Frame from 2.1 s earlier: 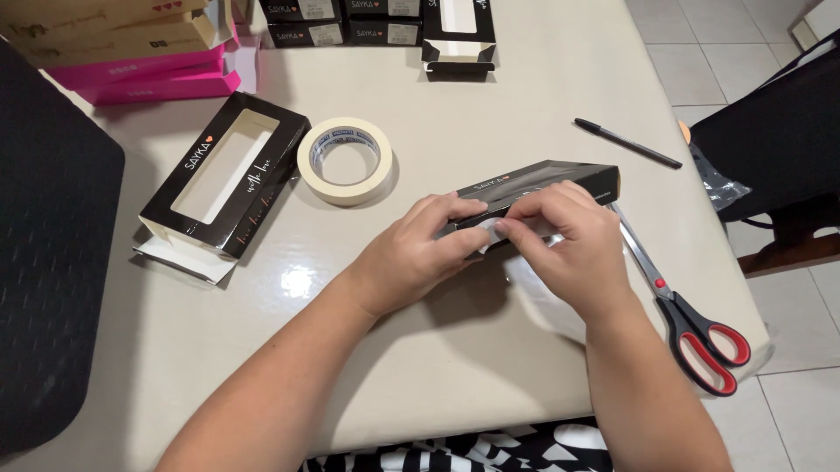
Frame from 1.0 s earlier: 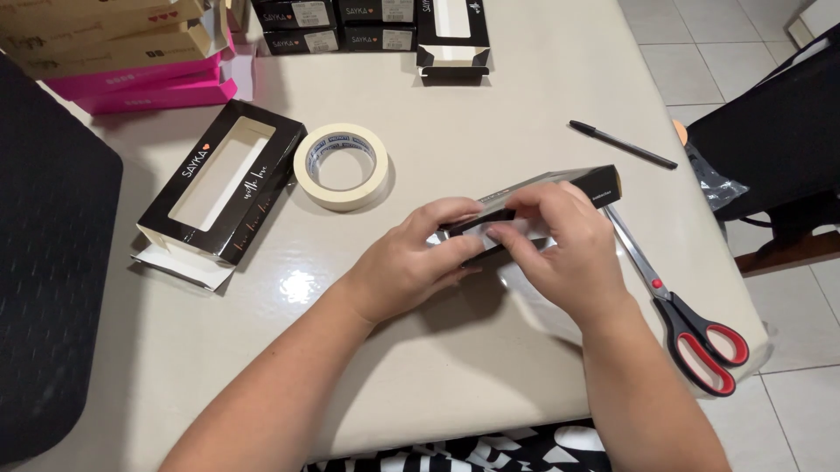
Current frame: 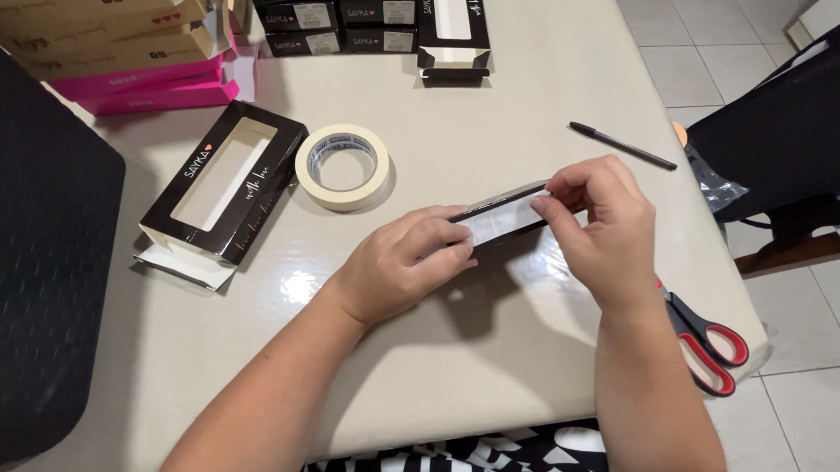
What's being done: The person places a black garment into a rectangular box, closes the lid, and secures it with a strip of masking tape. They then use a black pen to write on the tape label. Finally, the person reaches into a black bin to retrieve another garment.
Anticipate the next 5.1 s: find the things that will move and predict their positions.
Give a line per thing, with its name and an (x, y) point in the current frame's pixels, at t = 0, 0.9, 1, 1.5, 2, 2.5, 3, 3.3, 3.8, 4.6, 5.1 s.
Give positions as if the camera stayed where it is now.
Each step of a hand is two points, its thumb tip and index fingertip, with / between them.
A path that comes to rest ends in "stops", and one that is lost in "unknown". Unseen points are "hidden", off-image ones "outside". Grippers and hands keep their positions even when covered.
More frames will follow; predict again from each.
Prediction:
black windowed box with white label: (509, 214) (511, 210) (512, 208) (503, 193) (497, 198) (493, 207) (495, 192) stops
black pen: (623, 146) (623, 146) (623, 146) (623, 146) (615, 142) (628, 98) (528, 226) (585, 255) (555, 222) (557, 226) (638, 254)
strip of masking tape: (501, 220) (502, 214) (501, 211) (474, 191) (470, 192) (471, 200) (472, 189) stops
left hand: (477, 259)/(469, 251) (468, 254)/(485, 237) (469, 251)/(488, 232) (458, 237)/(429, 223) (443, 238)/(429, 224) (438, 238)/(427, 225) (446, 258)/(451, 223) (480, 292)/(472, 276) (466, 247)/(467, 224) (470, 249)/(466, 234) (432, 272)/(415, 174)
right hand: (541, 193)/(555, 188) (530, 198)/(549, 198) (532, 192)/(541, 188) (520, 228)/(510, 181) (600, 172)/(618, 149) (629, 108)/(631, 91) (547, 242)/(540, 218) (569, 261)/(530, 262) (523, 231)/(512, 201) (522, 230)/(518, 217) (636, 212)/(608, 201)

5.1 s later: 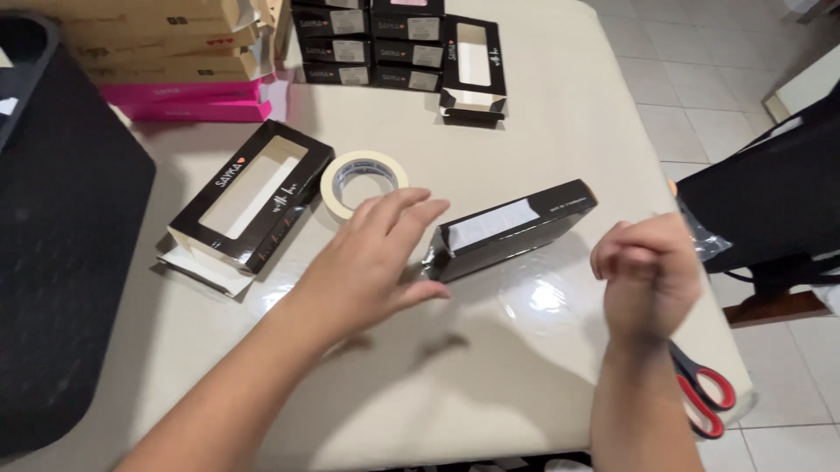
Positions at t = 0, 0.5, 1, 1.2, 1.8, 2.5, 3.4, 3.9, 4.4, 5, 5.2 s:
black windowed box with white label: (509, 232) (480, 252) (479, 248) (484, 249) (483, 250) stops
black pen: (643, 295) (557, 204) (532, 252) (527, 250) (526, 255) (525, 257) (521, 260) (518, 262) (518, 262) (515, 247) (518, 233)
strip of masking tape: (491, 224) (476, 251) (460, 280) (462, 281) (460, 283) (460, 283) (464, 286) (458, 289) (457, 288) (460, 291) (461, 283)
left hand: (448, 298)/(440, 206) (446, 310)/(454, 275) (453, 312)/(437, 283) (458, 317)/(438, 286) stops
right hand: (643, 257)/(615, 245) (501, 229)/(504, 211) (489, 290)/(485, 286) (478, 288)/(478, 286) (478, 289)/(477, 288) (477, 293)/(478, 289) (476, 287)/(487, 292) (470, 292)/(494, 295) (467, 291)/(488, 295) (488, 277)/(487, 270) (481, 288)/(484, 257)

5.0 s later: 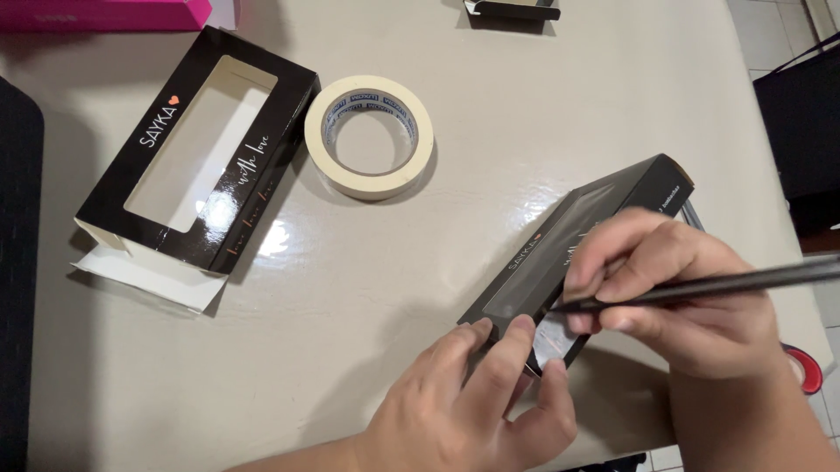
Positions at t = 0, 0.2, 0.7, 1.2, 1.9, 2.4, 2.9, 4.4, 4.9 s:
black windowed box with white label: (575, 254) (575, 254) (577, 254) (576, 254) (577, 254) (577, 257) (580, 257) (599, 265) (606, 257)
black pen: (698, 287) (699, 259) (699, 299) (697, 306) (697, 306) (698, 313) (725, 254) (821, 165) (833, 202)
strip of masking tape: (555, 323) (557, 310) (549, 318) (544, 318) (547, 317) (545, 320) (572, 298) (582, 295) (589, 281)
left hand: (545, 363)/(522, 323) (546, 361)/(519, 318) (545, 362)/(522, 318) (542, 360)/(517, 316) (540, 364)/(520, 320) (540, 366)/(518, 321) (540, 363)/(518, 320) (497, 357)/(562, 347) (504, 345)/(554, 335)
right hand: (615, 316)/(614, 304) (595, 324)/(606, 278) (590, 337)/(584, 333) (582, 334)/(579, 330) (587, 338)/(584, 334) (585, 340)/(582, 336) (676, 273)/(663, 255) (687, 187)/(667, 182) (722, 216)/(713, 206)

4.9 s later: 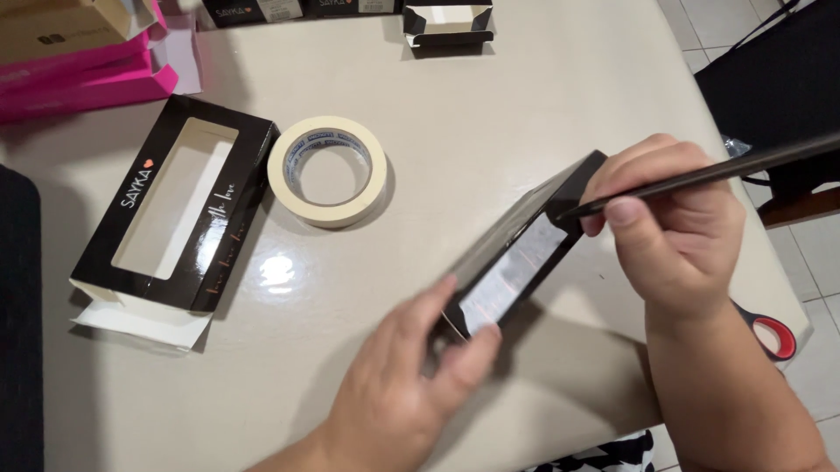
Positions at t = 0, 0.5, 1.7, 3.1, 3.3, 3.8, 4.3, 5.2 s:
black windowed box with white label: (520, 249) (432, 284) (432, 284) (432, 284) (432, 284) (480, 274) (469, 263) (471, 260)
black pen: (702, 176) (502, 463) (531, 445) (656, 321) (647, 262) (629, 265) (602, 301) (600, 297)
strip of masking tape: (512, 273) (415, 293) (415, 293) (415, 293) (415, 293) (468, 319) (458, 310) (459, 308)
left hand: (460, 342)/(492, 326) (289, 343)/(418, 253) (252, 384)/(414, 256) (277, 370)/(343, 402) (346, 317)/(373, 254) (441, 347)/(470, 354) (466, 361)/(472, 358) (470, 354)/(459, 345)
right hand: (617, 200)/(613, 191) (466, 457)/(452, 434) (470, 417)/(448, 403) (620, 319)/(630, 294) (595, 258)/(590, 236) (532, 301)/(530, 302) (519, 332)/(518, 322) (514, 329)/(514, 322)

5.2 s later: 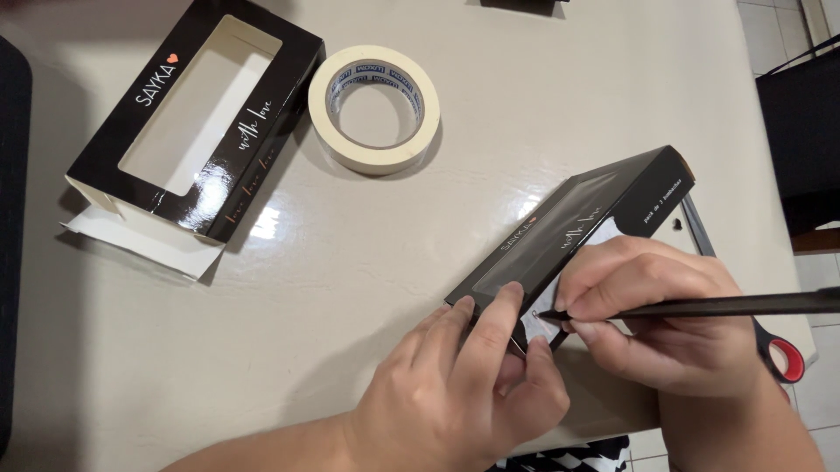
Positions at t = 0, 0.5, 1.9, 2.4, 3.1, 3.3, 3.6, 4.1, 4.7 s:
black windowed box with white label: (572, 241) (577, 241) (578, 243) (583, 247) (592, 246) (596, 247) (598, 247) stops
black pen: (696, 307) (700, 303) (709, 298) (717, 295) (726, 294) (729, 296) (736, 284) (737, 290) (743, 290)
strip of masking tape: (551, 294) (558, 291) (562, 290) (569, 295) (574, 294) (578, 295) (584, 291) stops
left hand: (531, 344)/(520, 333) (536, 342)/(521, 338) (531, 339)/(509, 292) (537, 350)/(510, 309) (537, 352)/(520, 352) (536, 351)/(522, 353) (529, 353)/(535, 356) (535, 352)/(522, 363) (522, 352)/(537, 357)
right hand: (579, 324)/(581, 317) (591, 322)/(588, 314) (587, 314)/(587, 310) (591, 316)/(594, 309) (584, 306)/(591, 307) (587, 305)/(595, 309) (594, 307)/(600, 300) stops

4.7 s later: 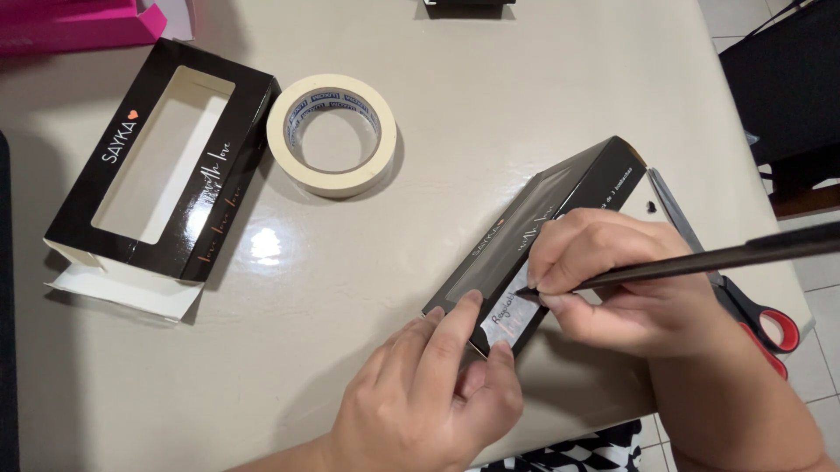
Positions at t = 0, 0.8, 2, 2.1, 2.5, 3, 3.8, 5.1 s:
black pen: (682, 265) (690, 264) (711, 236) (713, 232) (718, 234) (724, 233) (726, 227) (686, 264)
strip of masking tape: (520, 288) (522, 289) (530, 294) (531, 293) (531, 293) (532, 293) (534, 292) (530, 274)
left hand: (481, 350)/(493, 354) (485, 349)/(496, 356) (493, 351)/(504, 357) (495, 351)/(503, 357) (497, 351)/(505, 354) (497, 348)/(503, 351) (497, 347)/(504, 354) (474, 341)/(502, 335)
right hand: (543, 294)/(553, 292) (547, 295)/(556, 294) (560, 279)/(568, 275) (563, 278)/(572, 273) (563, 278)/(569, 270) (562, 276)/(572, 271) (568, 270)/(578, 269) (564, 308)/(565, 304)

